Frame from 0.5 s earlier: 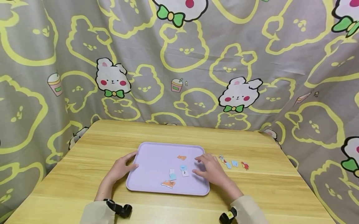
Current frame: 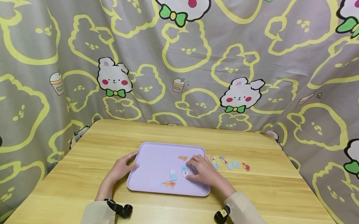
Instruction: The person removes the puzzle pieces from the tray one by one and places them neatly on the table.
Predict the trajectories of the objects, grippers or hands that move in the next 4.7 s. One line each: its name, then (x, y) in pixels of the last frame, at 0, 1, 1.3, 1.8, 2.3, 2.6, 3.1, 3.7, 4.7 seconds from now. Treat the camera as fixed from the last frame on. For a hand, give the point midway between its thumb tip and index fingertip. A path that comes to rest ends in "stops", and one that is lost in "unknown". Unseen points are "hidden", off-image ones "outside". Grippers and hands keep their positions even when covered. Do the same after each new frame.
blue and white puzzle piece with a dark mark: (185, 171) (185, 171) (185, 171) (183, 170) (186, 170) (191, 170) (198, 170) (208, 172) (217, 177)
right hand: (186, 172) (186, 174) (186, 174) (183, 172) (187, 172) (191, 172) (199, 173) (208, 175) (218, 180)

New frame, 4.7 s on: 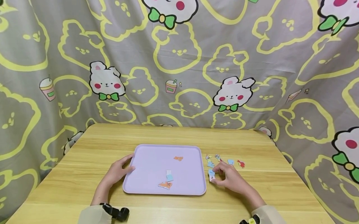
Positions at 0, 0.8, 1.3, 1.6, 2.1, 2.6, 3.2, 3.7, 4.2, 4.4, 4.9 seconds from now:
right hand: (213, 178) (213, 180) (210, 177) (204, 176) (187, 174) (174, 176) (168, 178) (169, 176) (166, 175) (165, 175) (170, 174)

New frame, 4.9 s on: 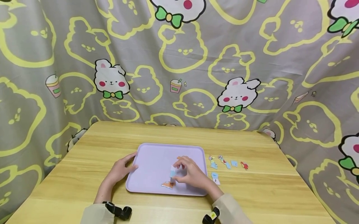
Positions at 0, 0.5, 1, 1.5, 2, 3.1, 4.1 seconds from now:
plain blue and white puzzle piece: (173, 172) (181, 171) (190, 171) (202, 171) (214, 172) (229, 175) (228, 177)
right hand: (174, 174) (181, 174) (190, 174) (203, 174) (214, 175) (229, 177) (229, 179)

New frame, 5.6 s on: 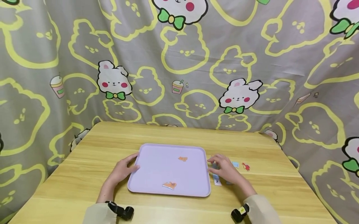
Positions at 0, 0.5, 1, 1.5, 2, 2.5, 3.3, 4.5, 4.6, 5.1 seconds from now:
small orange puzzle piece: (183, 159) (183, 159) (183, 159) (182, 159) (183, 161) (184, 159) (185, 162) (207, 167) (209, 167) (223, 169)
right hand: (208, 167) (197, 164) (188, 161) (184, 162) (185, 163) (186, 162) (187, 166) (209, 173) (212, 173) (225, 175)

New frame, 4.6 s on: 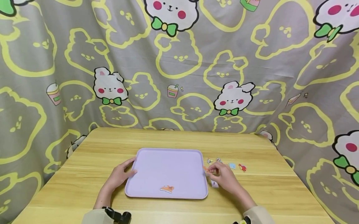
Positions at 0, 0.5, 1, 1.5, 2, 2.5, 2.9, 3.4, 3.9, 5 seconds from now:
small orange puzzle piece: (206, 169) (219, 170) (228, 173) (234, 176) (234, 177) (235, 178) (235, 178) hidden hidden (236, 178)
right hand: (208, 175) (221, 176) (231, 178) (237, 181) (238, 181) (239, 181) (238, 181) (228, 179) (213, 177) (173, 185)

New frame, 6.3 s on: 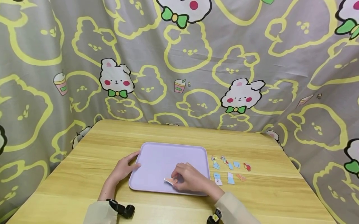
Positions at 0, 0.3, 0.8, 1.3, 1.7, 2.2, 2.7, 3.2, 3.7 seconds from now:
orange triangular puzzle piece with white edge: (171, 182) (171, 180) (173, 177) (182, 175) (191, 173) (201, 171) (216, 171) (227, 171) (236, 173)
right hand: (172, 185) (172, 183) (174, 181) (184, 179) (192, 177) (202, 176) (216, 175) (228, 176) (238, 177)

